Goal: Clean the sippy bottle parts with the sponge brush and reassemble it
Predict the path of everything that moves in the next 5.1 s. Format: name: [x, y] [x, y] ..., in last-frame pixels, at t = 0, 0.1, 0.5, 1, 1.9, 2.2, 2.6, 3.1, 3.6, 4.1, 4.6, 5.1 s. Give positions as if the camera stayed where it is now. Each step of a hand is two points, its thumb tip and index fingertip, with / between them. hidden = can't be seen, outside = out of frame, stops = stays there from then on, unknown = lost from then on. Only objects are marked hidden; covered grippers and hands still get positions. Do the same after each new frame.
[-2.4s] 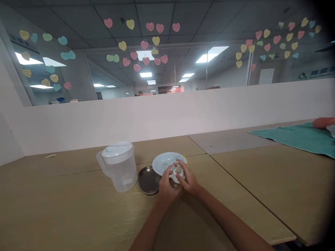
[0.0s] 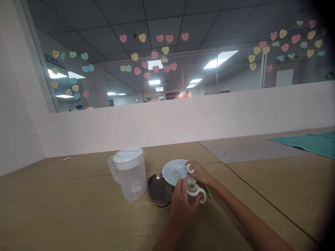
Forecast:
translucent lidded pitcher: [130, 174] [130, 174] [130, 174] [130, 174] [131, 172] [131, 172] [138, 165] [148, 168] [149, 170] [153, 169] [163, 173] [153, 165]
white screw collar: [191, 168] [186, 170] [183, 165] [183, 168] [188, 173] [190, 176] stops
clear silicone nipple: [190, 168] [186, 170] [182, 160] [184, 163] hidden hidden [182, 179] stops
left hand: [198, 195]/[190, 177] [198, 195]/[190, 177] [198, 194]/[188, 177] [198, 194]/[188, 178] [149, 176]/[123, 179] [144, 174]/[117, 179] [147, 176]/[127, 171] [152, 180]/[147, 170] [152, 182]/[153, 170] [155, 182]/[154, 170] [161, 186]/[155, 178] [157, 181]/[140, 173]
right hand: [190, 173]/[186, 168] [186, 175]/[185, 170] [180, 170]/[183, 166] [182, 171]/[183, 164] [191, 178]/[185, 168] [199, 171]/[194, 170] [193, 186]/[188, 185] stops

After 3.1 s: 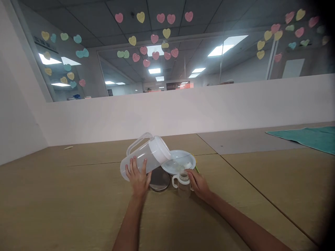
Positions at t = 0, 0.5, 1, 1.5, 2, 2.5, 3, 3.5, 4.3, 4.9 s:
translucent lidded pitcher: [146, 158] [147, 159] [150, 159] [160, 163] [150, 155] [132, 157] [130, 161] stops
yellow sponge brush with green handle: [198, 176] [198, 176] [198, 176] [198, 176] [198, 176] [198, 176] [198, 176] [200, 169] [203, 150] [198, 151]
left hand: [149, 169]/[145, 159] [149, 170]/[151, 160] [152, 170]/[151, 160] [158, 174]/[152, 167] [154, 170]/[138, 162] [144, 166]/[120, 165] [142, 166]/[118, 167] [146, 174]/[131, 168] [178, 171]/[179, 170] [175, 163]/[175, 164]
right hand: [189, 174]/[183, 173] [191, 174]/[184, 173] [191, 174]/[185, 173] [190, 173]/[184, 173] [190, 173]/[184, 173] [190, 173]/[184, 173] [200, 166]/[201, 172] [200, 174]/[202, 177] [206, 159]/[205, 162] [201, 161]/[200, 163]

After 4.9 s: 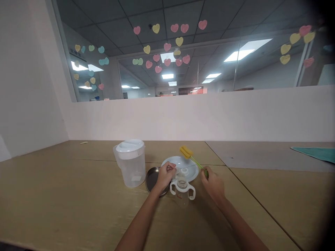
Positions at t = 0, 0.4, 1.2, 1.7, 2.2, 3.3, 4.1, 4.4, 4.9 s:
yellow sponge brush with green handle: [195, 160] [185, 167] [182, 169] [186, 167] [191, 164] [191, 173] [188, 176] [185, 178] [185, 169]
thin straw with white weight: [173, 167] [168, 166] [163, 167] [158, 171] [157, 175] [149, 182] stops
clear dome cap: hidden hidden hidden hidden hidden [169, 174] [169, 175] [170, 174] [165, 165]
left hand: [176, 170]/[175, 170] [171, 167]/[169, 163] [165, 164]/[157, 159] [157, 160]/[149, 156] [155, 173]/[156, 171] [172, 174]/[170, 171] [172, 174]/[173, 173] [172, 174]/[174, 171] [166, 167]/[167, 160]
right hand: [203, 171]/[203, 174] [196, 176]/[196, 178] [193, 179]/[193, 179] [196, 176]/[196, 176] [199, 174]/[199, 169] [202, 170]/[202, 177] [198, 171]/[199, 178] [191, 175]/[193, 180] [196, 170]/[195, 174]

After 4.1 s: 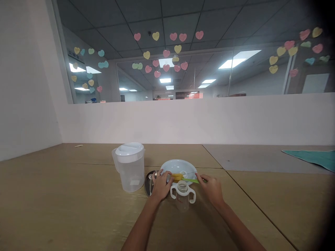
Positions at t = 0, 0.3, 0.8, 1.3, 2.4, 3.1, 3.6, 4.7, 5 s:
yellow sponge brush with green handle: [188, 179] [185, 181] [185, 172] [180, 179] [186, 172] [192, 172] [192, 172] [188, 176] [187, 176]
clear dome cap: [169, 178] [170, 177] [165, 168] [162, 172] [157, 177] [157, 174] stops
clear silicone nipple: hidden hidden hidden hidden hidden [175, 179] [175, 178] [169, 173] [169, 172]
left hand: [172, 177]/[173, 176] [172, 177]/[173, 174] [166, 170]/[167, 163] [164, 170]/[163, 170] [159, 178]/[157, 177] [172, 176]/[176, 173] [181, 181]/[179, 184] [170, 173]/[172, 171] [169, 171]/[169, 172]
right hand: [197, 174]/[198, 181] [191, 178]/[192, 183] [196, 172]/[195, 177] [192, 186]/[191, 184] [196, 180]/[195, 179] [202, 172]/[203, 175] [201, 172]/[202, 177] [197, 174]/[197, 181] [197, 174]/[196, 180]

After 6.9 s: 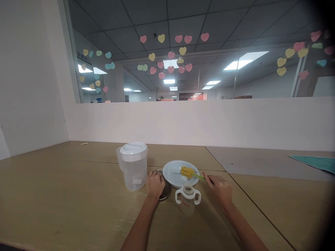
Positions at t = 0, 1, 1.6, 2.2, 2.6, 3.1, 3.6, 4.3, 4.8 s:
clear sippy bottle with white handles: [188, 199] [188, 199] [188, 199] [188, 199] [188, 199] [192, 198] [193, 198] [165, 180] [167, 182]
white screw collar: [185, 177] [183, 174] [174, 167] [161, 179] [161, 181] [159, 184] [159, 184] hidden hidden
yellow sponge brush with green handle: [198, 176] [203, 172] [195, 174] [195, 173] [195, 174] [197, 171] [207, 174] [199, 178] [192, 181]
left hand: [160, 177]/[162, 179] [183, 176]/[184, 177] [175, 173]/[176, 171] [160, 181]/[160, 176] [161, 183]/[160, 176] [197, 198]/[190, 181] [202, 209]/[194, 188] [177, 182]/[175, 171] [175, 181]/[182, 174]
right hand: [205, 176]/[208, 181] [214, 170]/[215, 177] [208, 171]/[209, 181] [210, 172]/[212, 183] [208, 172]/[211, 182] [212, 170]/[216, 182] [213, 168]/[223, 179] [214, 169]/[224, 182] [204, 175]/[211, 188]

